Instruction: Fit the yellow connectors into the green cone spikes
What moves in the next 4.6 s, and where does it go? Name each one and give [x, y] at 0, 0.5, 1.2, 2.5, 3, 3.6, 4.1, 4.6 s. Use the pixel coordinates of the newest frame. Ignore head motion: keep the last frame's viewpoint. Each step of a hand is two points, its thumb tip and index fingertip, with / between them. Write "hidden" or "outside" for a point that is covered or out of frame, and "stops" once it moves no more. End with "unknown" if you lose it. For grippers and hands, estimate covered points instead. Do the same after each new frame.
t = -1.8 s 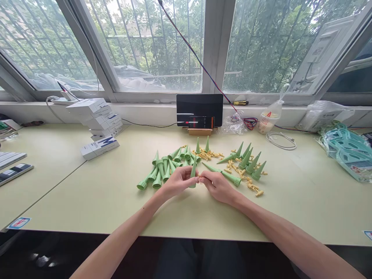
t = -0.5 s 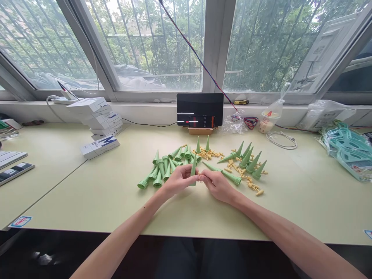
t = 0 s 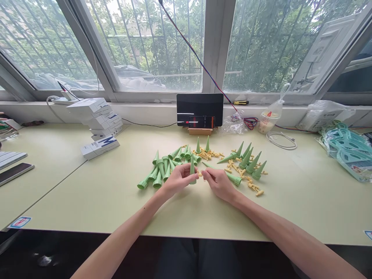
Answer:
green cone spike: [192, 170] [198, 175] [199, 177] [205, 173] [207, 170] [206, 174] [237, 146] [237, 153]
left hand: [201, 175]/[198, 175] [201, 179]/[199, 181] [202, 184]/[205, 176] [200, 185]/[203, 172] [198, 181]/[200, 182] stops
right hand: [203, 171]/[207, 182] [202, 173]/[201, 169] [203, 172]/[202, 177] [210, 167]/[210, 171] [214, 167]/[213, 171] [219, 170]/[216, 171] [239, 137]/[241, 140] [237, 145]/[237, 149]

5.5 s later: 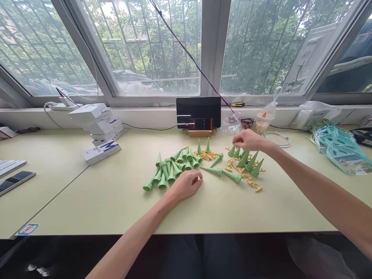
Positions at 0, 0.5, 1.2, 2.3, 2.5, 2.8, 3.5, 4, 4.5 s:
right hand: [236, 145]/[235, 148] [240, 147]/[238, 150] [241, 148]/[239, 152] [243, 149]/[243, 153] [240, 144]/[241, 148] [229, 161]/[232, 162] [225, 168]/[227, 172] [212, 172]/[212, 172] [213, 171]/[213, 174]

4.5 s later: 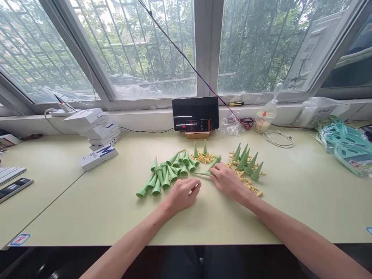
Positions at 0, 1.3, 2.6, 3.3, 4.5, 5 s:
green cone spike: [205, 174] [200, 172] [195, 164] [196, 165] [195, 166] [195, 168]
yellow plastic connector: hidden hidden hidden hidden [222, 160] [210, 172]
left hand: [198, 185]/[199, 190] [203, 161]/[197, 168] [197, 156]/[195, 163] stops
right hand: [212, 174]/[212, 178] [204, 182]/[204, 174] [221, 162]/[220, 165] [229, 172]/[229, 175] [224, 158]/[224, 161] [215, 170]/[214, 174]

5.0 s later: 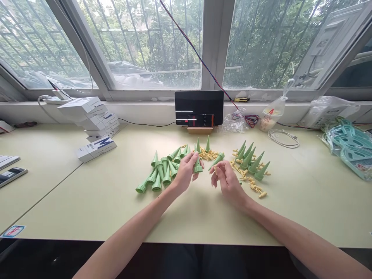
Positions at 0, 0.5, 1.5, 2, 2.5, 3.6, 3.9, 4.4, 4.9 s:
green cone spike: [198, 164] [196, 163] [204, 166] [205, 166] [205, 165] [209, 161] [209, 162] [206, 167] [206, 170]
left hand: [200, 153]/[198, 161] [196, 152]/[199, 160] [205, 158]/[207, 165] [208, 161]/[208, 167] [209, 163]/[208, 168] [211, 165]/[213, 166] [210, 169]/[213, 168] [208, 174]/[210, 173] [207, 175]/[211, 176]
right hand: [218, 167]/[216, 171] [216, 166]/[216, 171] [215, 168]/[216, 167] [212, 172]/[215, 167] [212, 173]/[211, 168] [214, 169]/[214, 165] [214, 169]/[214, 165] [212, 171]/[212, 169] [211, 171]/[211, 175]

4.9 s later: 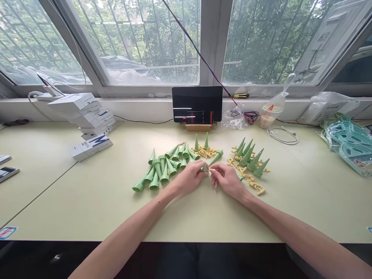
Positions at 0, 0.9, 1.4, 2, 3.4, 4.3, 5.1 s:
left hand: [206, 173]/[209, 174] [205, 170]/[207, 172] [207, 170]/[207, 170] [205, 170]/[206, 173] [208, 169]/[208, 168] [208, 170]/[208, 170] [204, 157]/[205, 159]
right hand: [210, 169]/[210, 173] [210, 168]/[211, 171] [210, 171]/[210, 169] [210, 170]/[210, 173] [210, 169]/[208, 165] [211, 168]/[213, 178] [211, 167]/[213, 176]

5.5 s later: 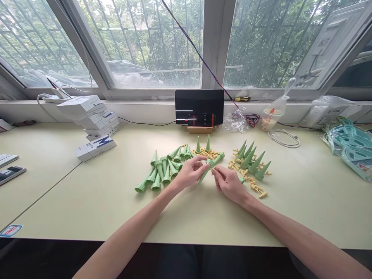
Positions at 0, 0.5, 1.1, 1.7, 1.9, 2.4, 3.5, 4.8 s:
green cone spike: [207, 168] [207, 170] [208, 169] [211, 164] [211, 164] [211, 166] [214, 161] [208, 170]
left hand: [210, 165]/[210, 162] [210, 167]/[211, 162] [210, 167]/[211, 160] [208, 164]/[213, 158] [209, 164]/[213, 158] [209, 163]/[214, 162] [210, 169]/[211, 161] [211, 170]/[214, 171]

